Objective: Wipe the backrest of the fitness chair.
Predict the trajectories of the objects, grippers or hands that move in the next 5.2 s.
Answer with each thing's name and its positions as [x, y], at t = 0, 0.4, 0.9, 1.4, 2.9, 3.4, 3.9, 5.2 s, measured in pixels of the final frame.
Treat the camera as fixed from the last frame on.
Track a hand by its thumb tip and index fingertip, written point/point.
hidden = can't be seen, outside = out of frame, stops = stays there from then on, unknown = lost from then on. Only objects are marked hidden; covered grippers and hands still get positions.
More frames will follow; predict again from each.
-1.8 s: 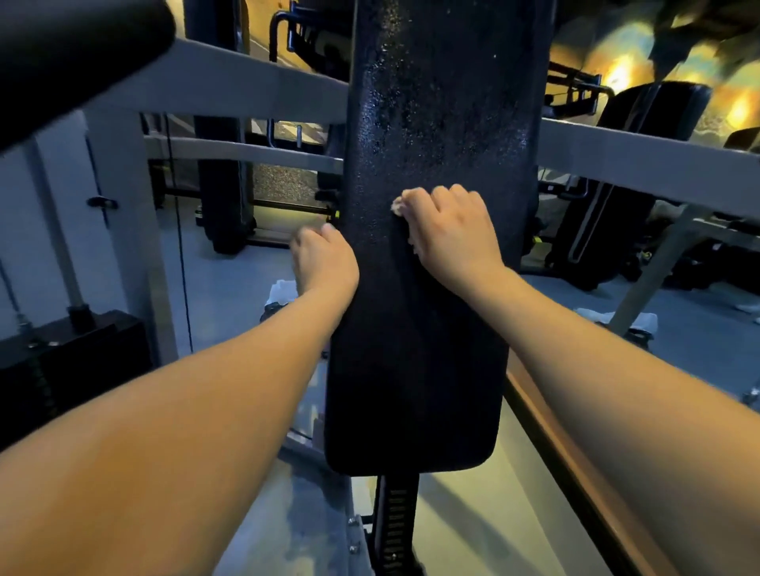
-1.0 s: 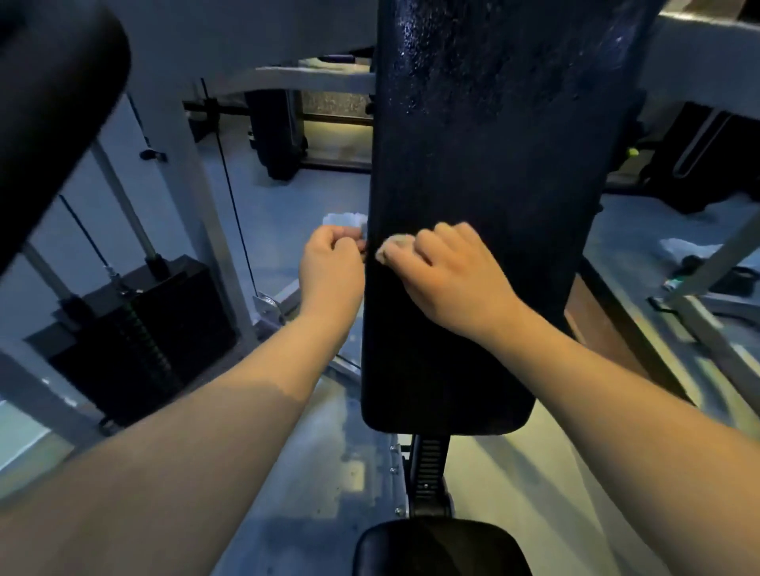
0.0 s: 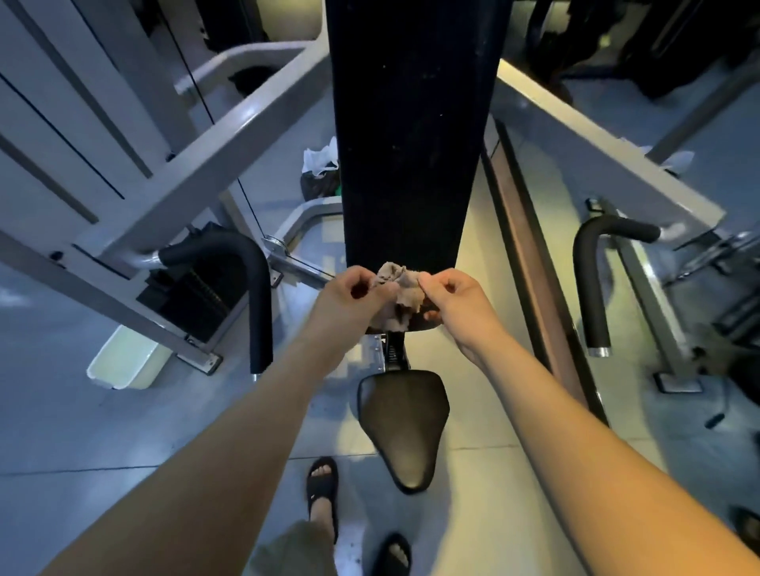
crumpled off-white wipe: [398, 295] [388, 262] [322, 201] [323, 194] [335, 212] [340, 238] [333, 148] [373, 182]
left hand: [394, 282]/[383, 295] [353, 237]/[355, 240] [328, 205]/[325, 193] [321, 186]/[316, 180] [328, 193]/[328, 204] [342, 225]/[340, 229] [328, 144]/[319, 159] [366, 185]/[389, 179]
right hand: [418, 272]/[420, 288] [417, 257]/[405, 257] [340, 185]/[335, 191] [359, 205]/[382, 221] [361, 213]/[383, 220] [363, 215]/[385, 222] [360, 211]/[383, 218] [376, 179]/[379, 169]

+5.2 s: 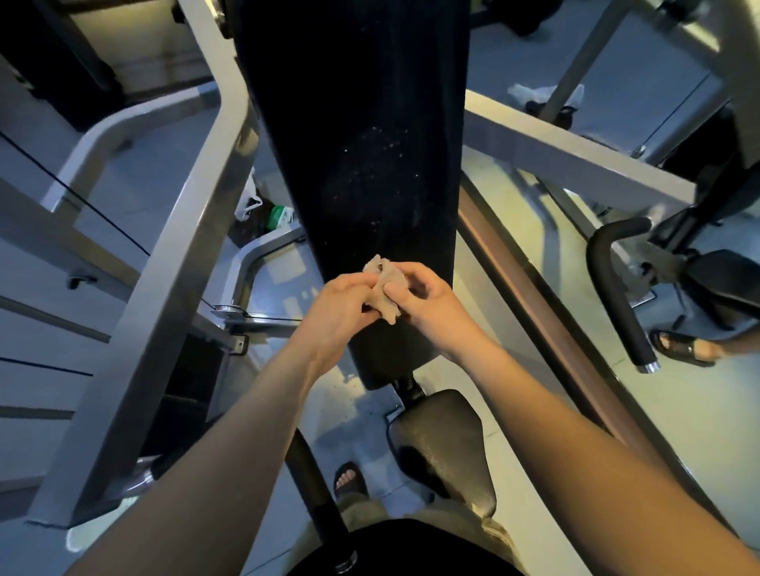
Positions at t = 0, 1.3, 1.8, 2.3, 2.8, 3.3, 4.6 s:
crumpled off-white wipe: [385, 289] [458, 209] [452, 217] [455, 192] [460, 148] [461, 112] [474, 190]
left hand: [380, 298]/[404, 283] [402, 228]/[439, 160] [401, 227]/[438, 160] [404, 223]/[435, 160] [413, 213]/[439, 158] [414, 213]/[442, 155] [415, 214]/[449, 154]
right hand: [385, 283]/[382, 268] [462, 211]/[447, 218] [460, 221]/[444, 214] [459, 195]/[443, 190] [465, 152]/[449, 139] [469, 121]/[456, 99] [482, 186]/[483, 172]

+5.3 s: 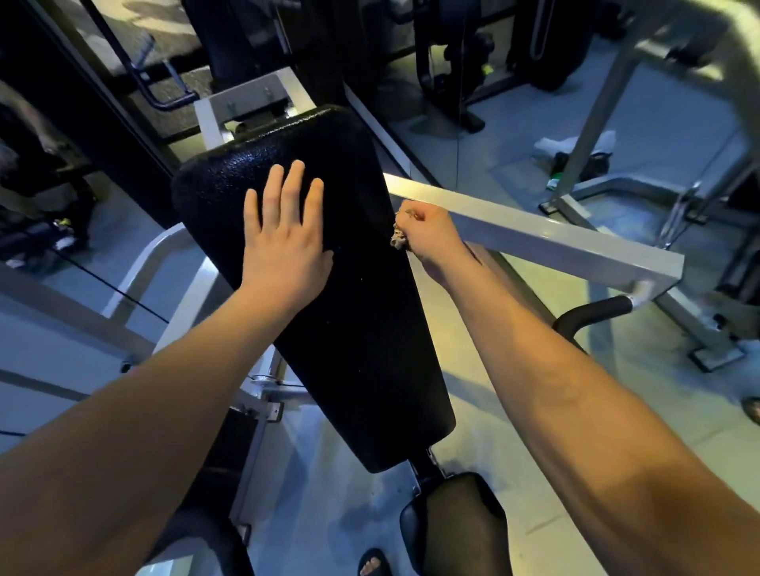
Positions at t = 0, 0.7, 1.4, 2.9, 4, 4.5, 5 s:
crumpled off-white wipe: [400, 233] [381, 182] [375, 166] [448, 362] [329, 476] [319, 506] [328, 471]
left hand: [328, 250]/[310, 177] [307, 245]/[259, 149] [294, 242]/[261, 152] [390, 351]/[383, 378] [320, 491]/[328, 467] [293, 464]/[296, 441] [320, 464]/[323, 454]
right hand: [399, 224]/[400, 226] [380, 154]/[376, 182] [381, 146]/[384, 158] [460, 347]/[439, 344] [333, 465]/[352, 423] [334, 480]/[334, 506] [338, 458]/[337, 462]

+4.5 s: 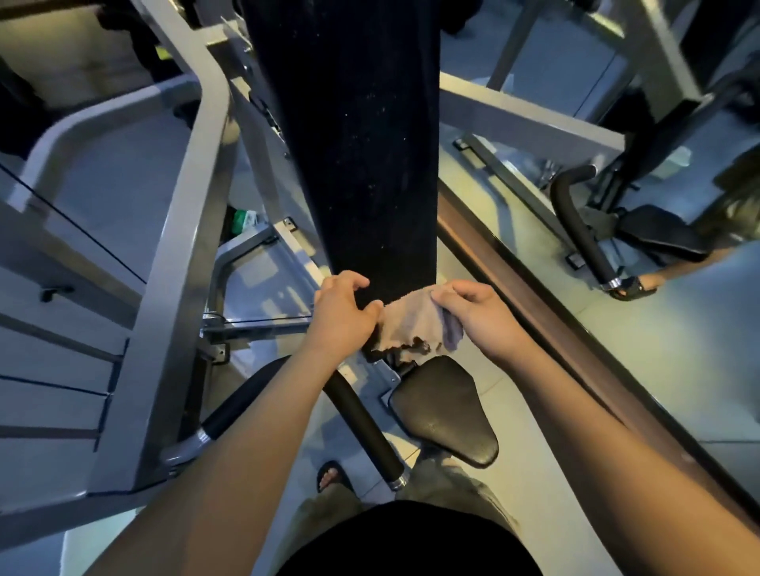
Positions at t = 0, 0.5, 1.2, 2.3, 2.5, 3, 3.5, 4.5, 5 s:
crumpled off-white wipe: [417, 323] [420, 294] [421, 263] [419, 243] [385, 241] [405, 230] [421, 209] [405, 200] [379, 210]
left hand: [381, 298]/[374, 283] [418, 285]/[413, 281] [350, 267]/[346, 262] [333, 236]/[322, 234] [333, 236]/[319, 235] [331, 238]/[319, 230] [332, 224]/[319, 222] [327, 204]/[313, 207] [327, 206]/[315, 210]
right hand: [436, 293]/[435, 317] [431, 280]/[419, 292] [431, 262]/[434, 258] [436, 226]/[429, 229] [389, 231]/[386, 238] [414, 217]/[403, 225] [431, 198]/[426, 206] [414, 197]/[408, 194] [385, 212]/[380, 209]

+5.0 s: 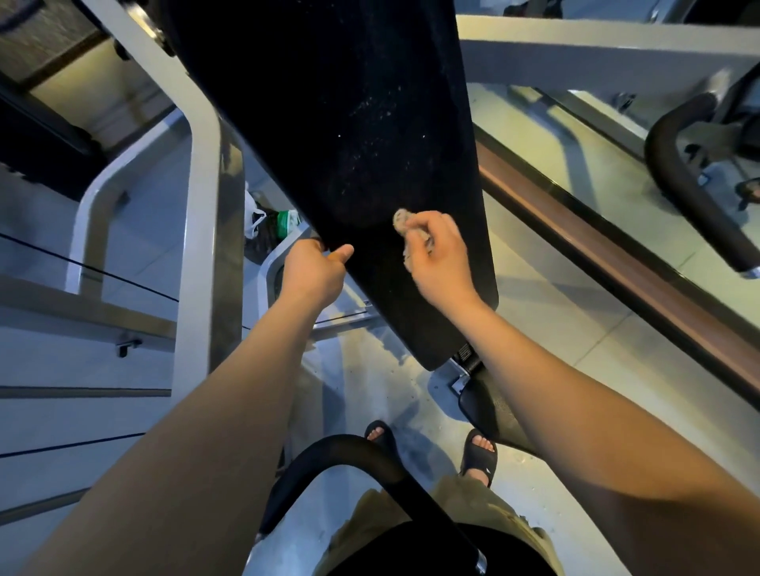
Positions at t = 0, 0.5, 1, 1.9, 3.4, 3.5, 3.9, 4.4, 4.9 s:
crumpled off-white wipe: [408, 233] [379, 267] [434, 208] [442, 228] [410, 295] [412, 297] [361, 275] [328, 228] [282, 189]
left hand: [346, 241]/[335, 243] [346, 241]/[338, 246] [345, 242]/[337, 247] [346, 241]/[338, 243] [346, 241]/[337, 243] [345, 241]/[338, 241] [348, 245]/[339, 252] [292, 210]/[299, 208] [266, 207]/[282, 196]
right hand: [417, 234]/[409, 231] [379, 273]/[373, 272] [430, 199]/[427, 194] [443, 227]/[440, 223] [414, 287]/[419, 287] [413, 292]/[421, 293] [367, 270]/[371, 279] [338, 221]/[347, 229] [283, 202]/[286, 174]

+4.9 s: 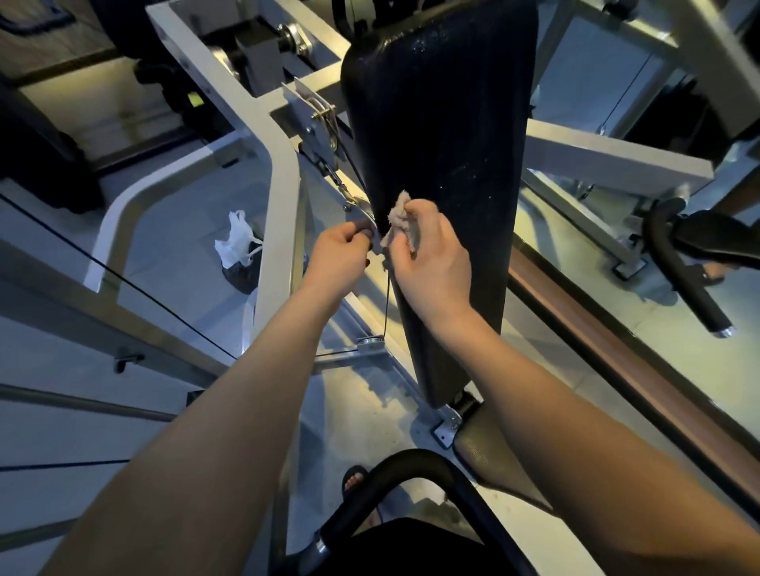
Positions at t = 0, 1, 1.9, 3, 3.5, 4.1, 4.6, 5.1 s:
crumpled off-white wipe: [399, 221] [392, 237] [413, 263] [439, 223] [431, 221] [461, 236] [454, 240] [459, 246]
left hand: [365, 234]/[379, 227] [348, 251]/[363, 240] [361, 157]/[359, 160] [377, 62]/[359, 39] [390, 50]/[382, 40] stops
right hand: [398, 231]/[404, 209] [413, 237]/[398, 221] [422, 268]/[423, 248] [441, 231]/[446, 217] [436, 230]/[442, 217] [472, 233]/[474, 220] [446, 244]/[461, 225] [445, 257]/[467, 231]

